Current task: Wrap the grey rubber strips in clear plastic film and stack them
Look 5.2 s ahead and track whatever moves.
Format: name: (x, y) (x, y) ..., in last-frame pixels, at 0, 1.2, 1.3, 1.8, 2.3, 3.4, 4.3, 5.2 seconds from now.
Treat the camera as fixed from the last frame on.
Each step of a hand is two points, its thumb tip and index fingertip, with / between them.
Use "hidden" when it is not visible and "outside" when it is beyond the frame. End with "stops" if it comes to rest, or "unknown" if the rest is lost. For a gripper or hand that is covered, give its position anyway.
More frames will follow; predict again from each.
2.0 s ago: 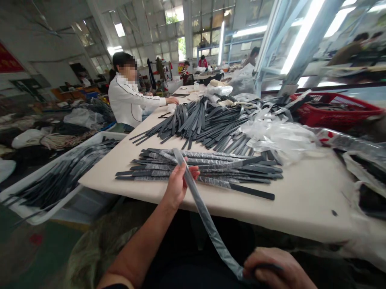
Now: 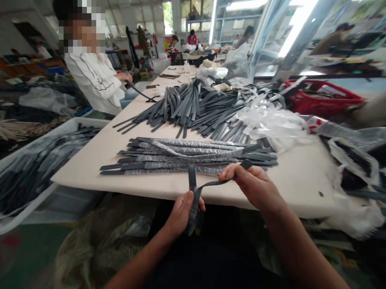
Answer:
grey rubber strip in clear film: (194, 215) (220, 137) (216, 144) (212, 147) (208, 145) hidden hidden hidden
clear plastic film sleeve: hidden hidden hidden hidden hidden (299, 126) (206, 156) (195, 160)
left hand: (194, 191)/(205, 207) (136, 130)/(145, 140) (138, 133)/(142, 143) (187, 146)/(185, 141) (187, 146)/(183, 140) (280, 153)/(275, 151) (196, 183)/(200, 184) (193, 231)/(192, 211)
right hand: (236, 166)/(228, 179) (285, 132)/(283, 137) (276, 139)/(276, 142) (265, 148)/(260, 149) (269, 141)/(270, 129) (328, 94)/(307, 99) (234, 104)/(226, 91) (187, 159)/(182, 161)

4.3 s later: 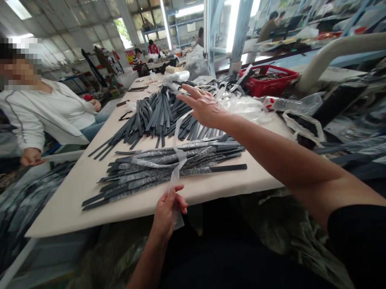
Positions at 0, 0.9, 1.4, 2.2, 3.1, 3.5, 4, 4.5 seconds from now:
clear plastic film sleeve: (180, 161) (171, 168) (171, 173) (179, 168) (141, 131) (143, 151) (146, 162) (145, 167)
grey rubber strip: hidden hidden hidden hidden (206, 128) (214, 111) (216, 123) (208, 151)
left hand: (175, 190)/(182, 188) (185, 236)/(179, 217) (177, 198)/(178, 191) unknown
right hand: (190, 108)/(178, 99) (163, 169)/(158, 173) (159, 157)/(151, 164) (164, 139)/(158, 148) (201, 132)/(202, 129) (215, 120)/(212, 123) (215, 124)/(211, 126) (197, 185)/(198, 189)

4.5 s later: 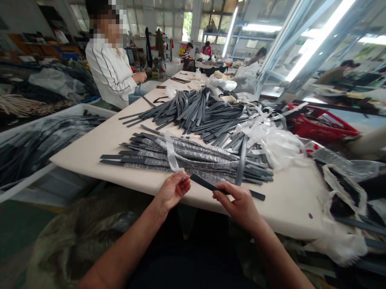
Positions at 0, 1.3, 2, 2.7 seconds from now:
clear plastic film sleeve: (171, 151) (162, 155) stops

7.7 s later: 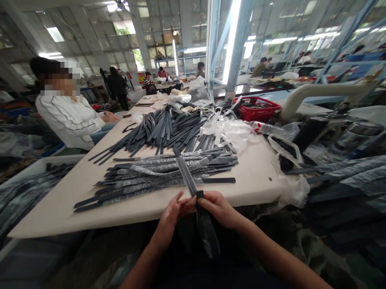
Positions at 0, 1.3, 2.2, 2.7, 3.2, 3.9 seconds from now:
clear plastic film sleeve: (208, 239) (221, 263) (170, 182) (169, 180) stops
grey rubber strip: (211, 247) (221, 263) (170, 182) (169, 180) stops
left hand: (176, 202)/(186, 191) (199, 198)/(204, 200) (126, 162)/(127, 163) unknown
right hand: (197, 200)/(191, 207) (198, 174)/(188, 179) (248, 131)/(243, 134) unknown

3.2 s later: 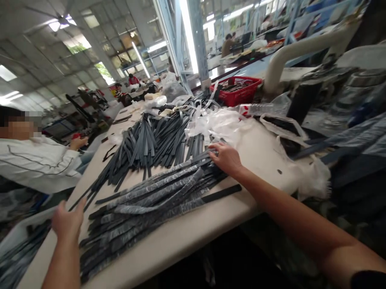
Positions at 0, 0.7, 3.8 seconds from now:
grey rubber strip: hidden (193, 158) outside
right hand: (210, 152)/(208, 148) (202, 168)/(207, 169) outside

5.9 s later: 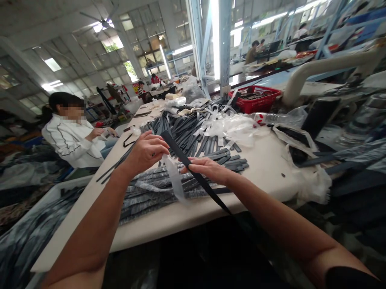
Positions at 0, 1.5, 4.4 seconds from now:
grey rubber strip: (205, 185) (208, 187) (225, 185)
clear plastic film sleeve: (175, 178) (187, 179) (169, 173)
left hand: (164, 152)/(167, 156) (193, 188)/(190, 189) (87, 190)/(84, 194)
right hand: (189, 170)/(182, 176) (184, 158)/(179, 161) (220, 181)/(218, 180)

